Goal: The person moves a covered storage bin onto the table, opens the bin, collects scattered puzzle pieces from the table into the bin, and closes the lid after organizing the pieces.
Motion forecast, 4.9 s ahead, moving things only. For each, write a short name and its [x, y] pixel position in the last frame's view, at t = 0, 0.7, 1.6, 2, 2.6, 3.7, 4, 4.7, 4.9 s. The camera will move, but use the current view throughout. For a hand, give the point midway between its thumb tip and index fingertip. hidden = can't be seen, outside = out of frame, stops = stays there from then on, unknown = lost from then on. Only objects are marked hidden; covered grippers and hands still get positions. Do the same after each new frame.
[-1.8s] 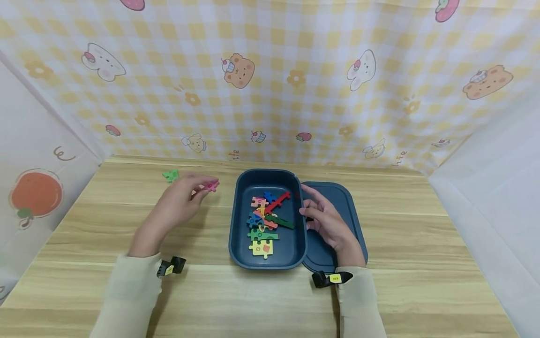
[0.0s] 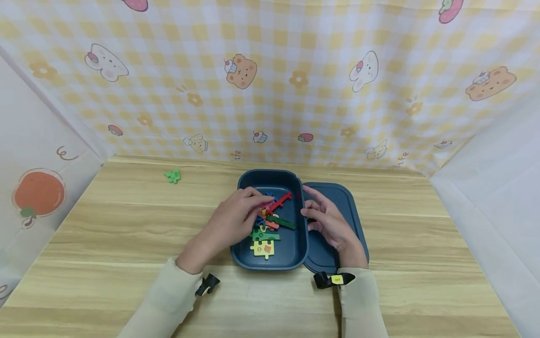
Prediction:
pink puzzle piece: [267, 206] [271, 225] [283, 231] stops
light green puzzle piece: [173, 176] [173, 176] [173, 176] [172, 175] [172, 174] [170, 175] [171, 179] [185, 181] [191, 181]
left hand: [266, 207] [269, 211] [220, 179] [195, 172] [170, 166] [170, 175] [171, 179] [187, 179] [192, 180]

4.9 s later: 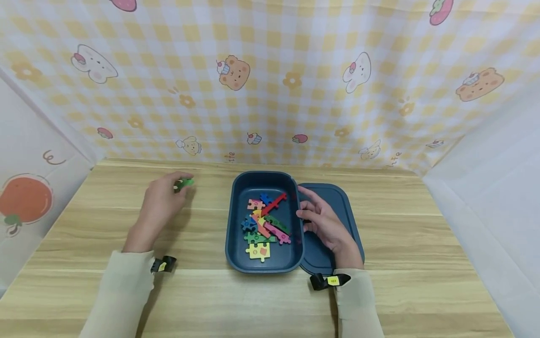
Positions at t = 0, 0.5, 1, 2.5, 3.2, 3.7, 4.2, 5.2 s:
light green puzzle piece: [184, 184] [199, 186] [219, 191] [263, 218] [265, 222] [265, 223] [264, 224] [268, 227]
left hand: [185, 183] [203, 185] [223, 190] [265, 219] [267, 223] [267, 225] [267, 226] [260, 208]

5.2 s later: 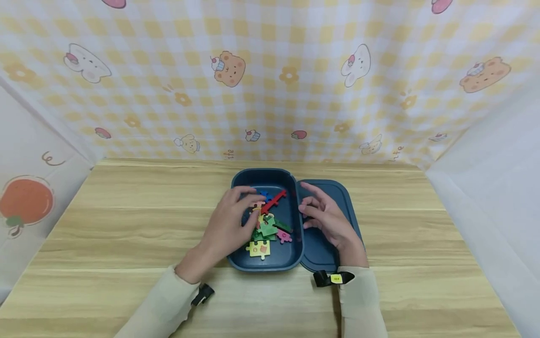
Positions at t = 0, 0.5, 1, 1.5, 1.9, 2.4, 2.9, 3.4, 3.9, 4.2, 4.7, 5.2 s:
dark blue bin lid: [328, 224] [328, 224] [328, 224] [328, 224] [327, 225] [328, 225] [332, 225] [337, 217] [347, 215] [333, 212] [306, 214] [291, 220]
left hand: [259, 207] [232, 196] [228, 203] stops
right hand: [298, 194] [310, 196] [342, 200] [357, 211] [351, 214] [350, 215] [350, 207] [360, 197] [368, 196] [356, 193] [327, 192] [312, 191]

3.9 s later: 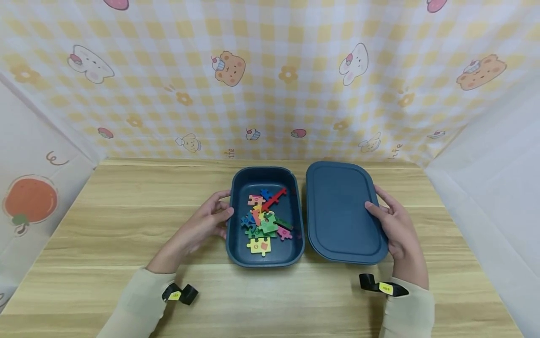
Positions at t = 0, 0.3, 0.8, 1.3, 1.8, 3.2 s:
dark blue bin lid: [346, 211] [332, 209] [306, 211] [292, 217] [274, 222] hidden
right hand: [367, 193] [355, 190] [327, 189] [312, 189] [303, 201] unknown

